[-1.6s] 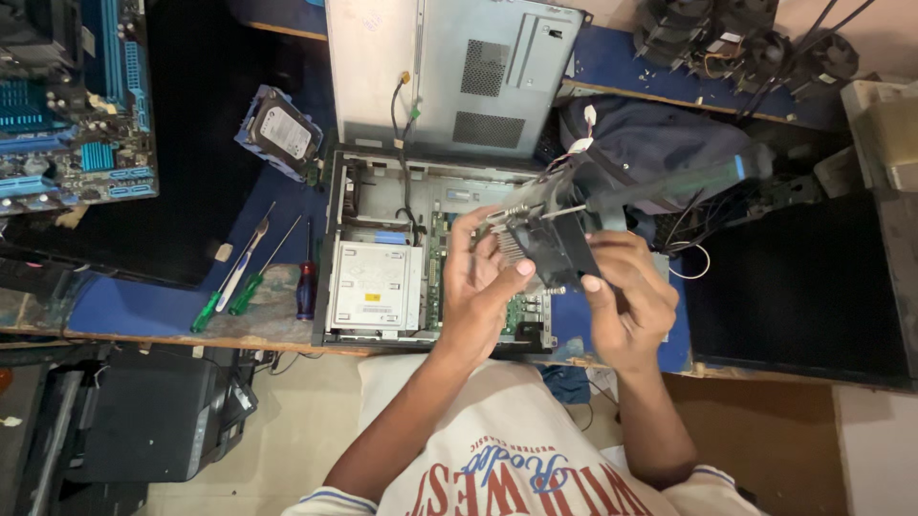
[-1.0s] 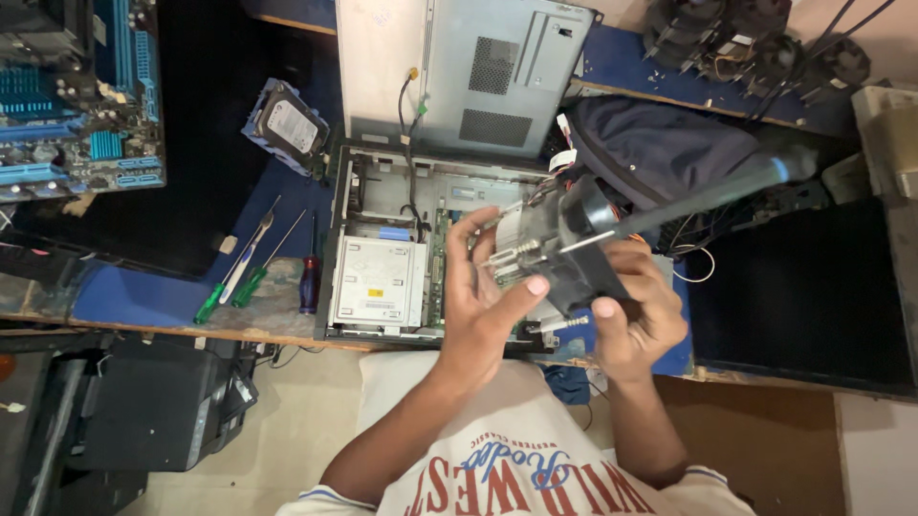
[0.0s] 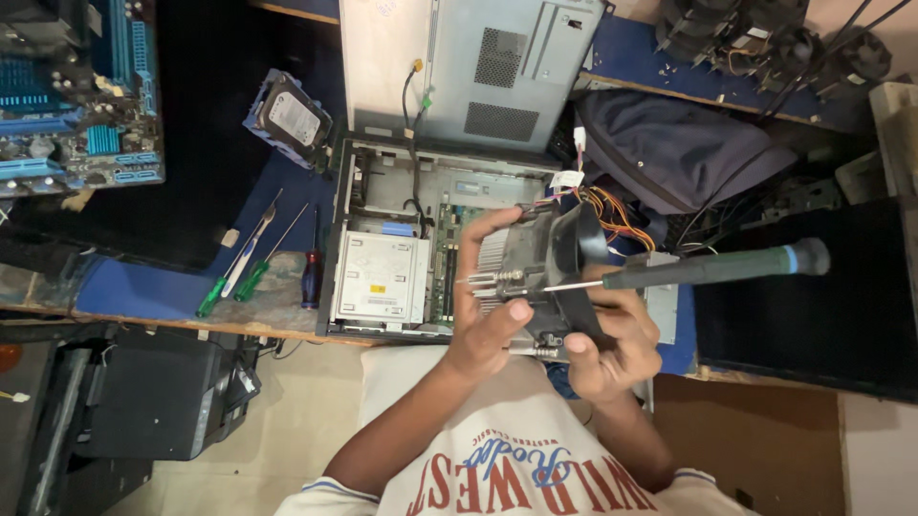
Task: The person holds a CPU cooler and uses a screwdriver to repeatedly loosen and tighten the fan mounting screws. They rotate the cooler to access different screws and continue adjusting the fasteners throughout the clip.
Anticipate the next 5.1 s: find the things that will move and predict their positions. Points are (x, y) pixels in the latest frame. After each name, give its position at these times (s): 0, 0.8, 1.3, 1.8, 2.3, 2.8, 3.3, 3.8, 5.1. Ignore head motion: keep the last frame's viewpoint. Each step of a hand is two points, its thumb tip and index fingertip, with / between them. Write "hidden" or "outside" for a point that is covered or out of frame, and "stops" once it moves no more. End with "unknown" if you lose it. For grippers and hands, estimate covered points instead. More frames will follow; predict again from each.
CPU cooler with black fan and metal heatsink: (545, 272) (531, 277) (513, 281) (512, 281) (516, 283) (517, 284) (511, 285) (512, 286) (504, 264)
dark-handled screwdriver with blue ring: (674, 272) (640, 287) (604, 279) (609, 282) (616, 287) (617, 288) (615, 298) (613, 296) (564, 250)
left hand: (525, 306)/(511, 212) (493, 305)/(497, 216) (499, 304)/(489, 236) (503, 307)/(489, 236) (507, 309)/(491, 238) (512, 309)/(494, 241) (512, 314)/(494, 246) (514, 313)/(497, 244) (503, 256)/(491, 222)
right hand: (568, 331)/(581, 312) (628, 353)/(683, 282) (607, 277)/(675, 252) (613, 275)/(685, 258) (619, 281)/(694, 267) (621, 281)/(693, 272) (635, 288)/(678, 279) (635, 299)/(664, 288) (571, 248)/(585, 239)

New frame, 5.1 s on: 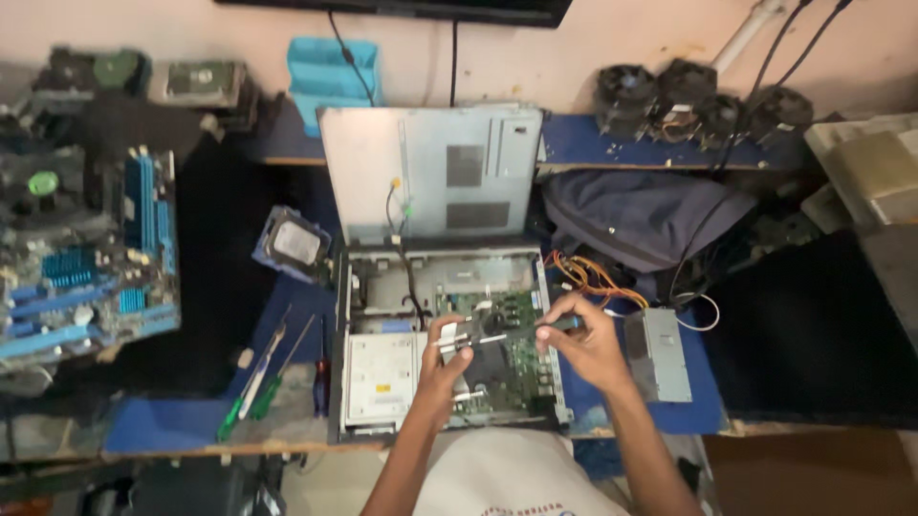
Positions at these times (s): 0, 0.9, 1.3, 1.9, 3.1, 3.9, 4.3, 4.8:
CPU cooler with black fan and metal heatsink: (479, 353) (475, 336) (473, 334) (474, 326) (484, 319) (487, 325) stops
dark-handled screwdriver with blue ring: (531, 331) (527, 316) (523, 313) (526, 309) (553, 314) (573, 330) (574, 335) (584, 347)
left hand: (475, 346)/(463, 316) (475, 329)/(463, 303) (471, 329)/(458, 302) (475, 330)/(460, 297) (494, 346)/(468, 292) (500, 364)/(471, 297) (502, 368)/(473, 297) (476, 367)/(469, 301)
right hand: (537, 329)/(548, 319) (532, 316)/(541, 303) (528, 317)/(541, 303) (538, 305)/(548, 294) (567, 319)/(582, 304) (586, 328)/(605, 311) (587, 340)/(618, 316) (595, 352)/(628, 327)

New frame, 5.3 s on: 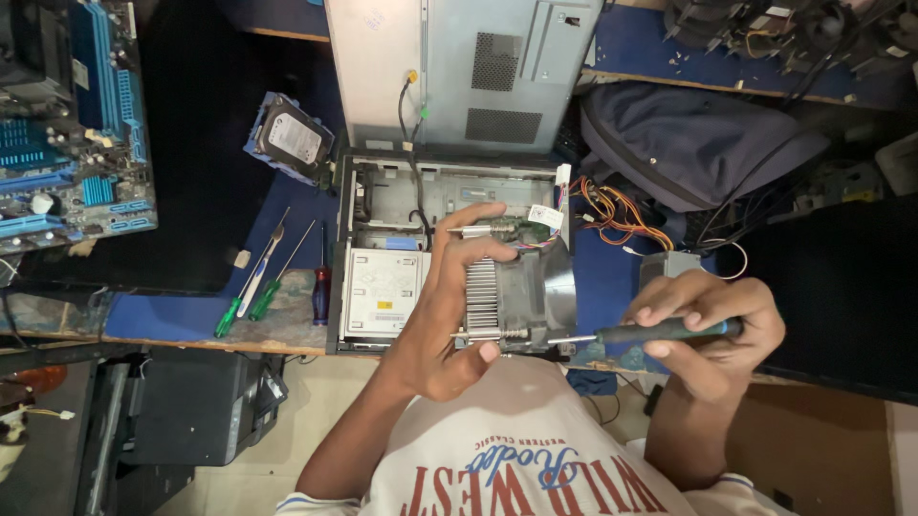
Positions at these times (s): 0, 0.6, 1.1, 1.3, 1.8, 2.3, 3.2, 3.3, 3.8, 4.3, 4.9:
CPU cooler with black fan and metal heatsink: (519, 291) (519, 302) (515, 300) (514, 299) (506, 286) (479, 254) (481, 252) (484, 250) (485, 253) (486, 249) (485, 246)
dark-handled screwdriver with blue ring: (638, 334) (645, 351) (635, 347) (633, 352) (617, 328) (545, 251) (541, 248) (540, 248) (545, 248) stops
left hand: (501, 346)/(501, 252) (496, 361)/(501, 261) (491, 357)/(494, 260) (488, 355)/(494, 262) (477, 326)/(484, 246) (462, 252)/(473, 203) (464, 238)/(482, 199) (466, 243)/(482, 200) (469, 237)/(484, 198) stops
right hand: (654, 333)/(702, 316) (664, 358)/(698, 337) (652, 359)/(680, 329) (650, 365)/(698, 336) (629, 335)/(671, 317) (551, 254)/(579, 242) (543, 247)/(566, 231) (542, 232)/(559, 224) (543, 226)/(554, 228) (545, 243)/(566, 231) (549, 244)/(566, 230)

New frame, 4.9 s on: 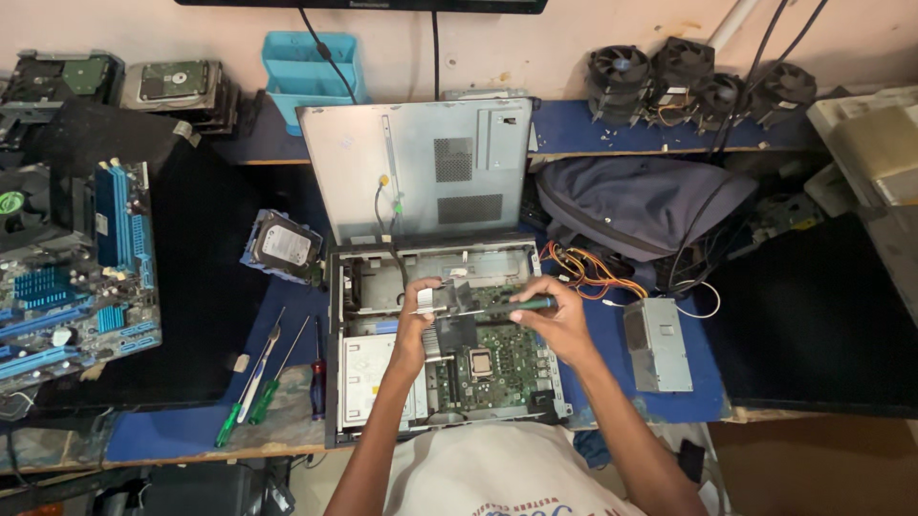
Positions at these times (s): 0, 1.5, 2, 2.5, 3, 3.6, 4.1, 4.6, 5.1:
CPU cooler with black fan and metal heatsink: (450, 318) (449, 321) (459, 323) (453, 321) (454, 321) (452, 320) (424, 316) (425, 307) (454, 351)
dark-handled screwdriver with blue ring: (503, 308) (503, 313) (520, 316) (517, 316) (520, 318) (517, 315) (584, 296) (572, 301) (574, 307)
left hand: (431, 311)/(442, 272) (428, 325)/(436, 285) (461, 347)/(444, 291) (458, 344)/(437, 287) (456, 344)/(437, 287) (456, 344)/(436, 287) (399, 328)/(406, 278) (373, 315)/(412, 279) (390, 348)/(443, 291)
right hand: (506, 309)/(518, 295) (515, 318)/(527, 287) (533, 313)/(550, 286) (535, 327)/(555, 294) (532, 322)/(555, 293) (529, 309)/(553, 282) (601, 290)/(604, 295) (595, 334)/(563, 318) (592, 337)/(561, 324)

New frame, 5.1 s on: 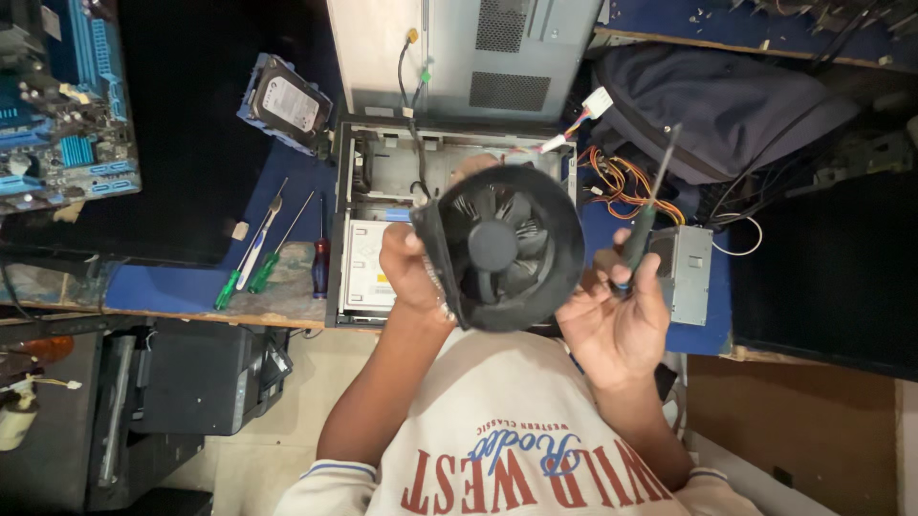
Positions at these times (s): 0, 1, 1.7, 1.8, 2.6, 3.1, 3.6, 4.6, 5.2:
CPU cooler with black fan and metal heatsink: (496, 248) (551, 255) (564, 287) (564, 287) (556, 291) (473, 244) (417, 290) (378, 267) (378, 267)
dark-handled screwdriver with blue ring: (645, 218) (616, 409) (604, 451) (602, 452) (572, 445) (471, 330) (420, 352) (559, 257) (725, 12)
left hand: (418, 233)/(491, 171) (449, 229)/(548, 185) (449, 267)/(568, 196) (449, 269)/(568, 197) (437, 263)/(551, 180) (413, 219)/(466, 215) (374, 265)/(398, 256) (343, 252)/(348, 241) (300, 302)/(300, 296)
right hand: (659, 257)/(625, 236) (569, 339)/(592, 315) (574, 401)/(586, 357) (567, 405)/(580, 355) (557, 381)/(555, 354) (495, 310)/(476, 288) (427, 328)/(419, 317) (533, 242)/(525, 244) outside

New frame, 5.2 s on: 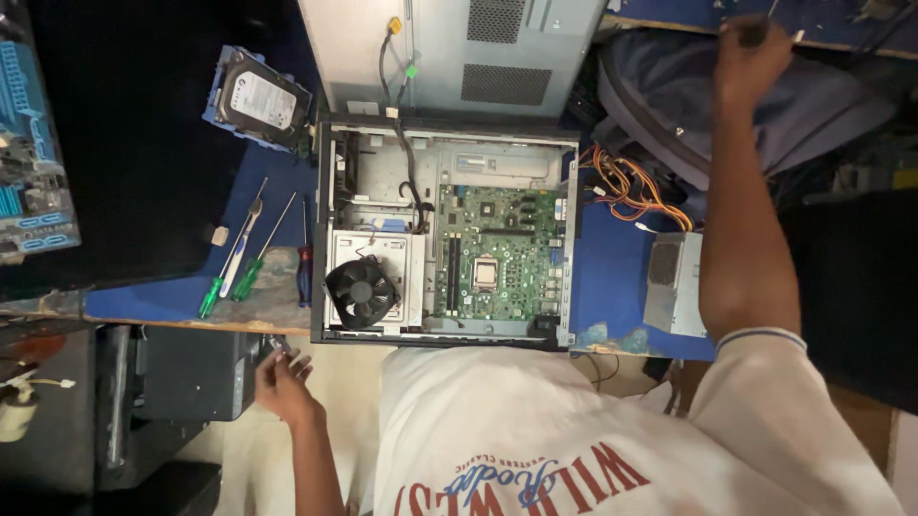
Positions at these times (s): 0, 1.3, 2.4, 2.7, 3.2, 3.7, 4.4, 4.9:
dark-handled screwdriver with blue ring: (756, 32) (763, 18) (510, 326) (511, 329) (530, 329) (523, 325) (519, 320) (515, 317)
left hand: (273, 341)/(275, 332) (260, 393)/(258, 380) (464, 338)/(463, 336) (415, 306)/(409, 298) (428, 318)/(431, 313) stops
right hand: outside outside (501, 340)/(480, 314) (521, 345)/(518, 307) (545, 328)/(573, 304) (548, 323)/(577, 322) (538, 322)/(560, 313) (530, 319)/(551, 309)

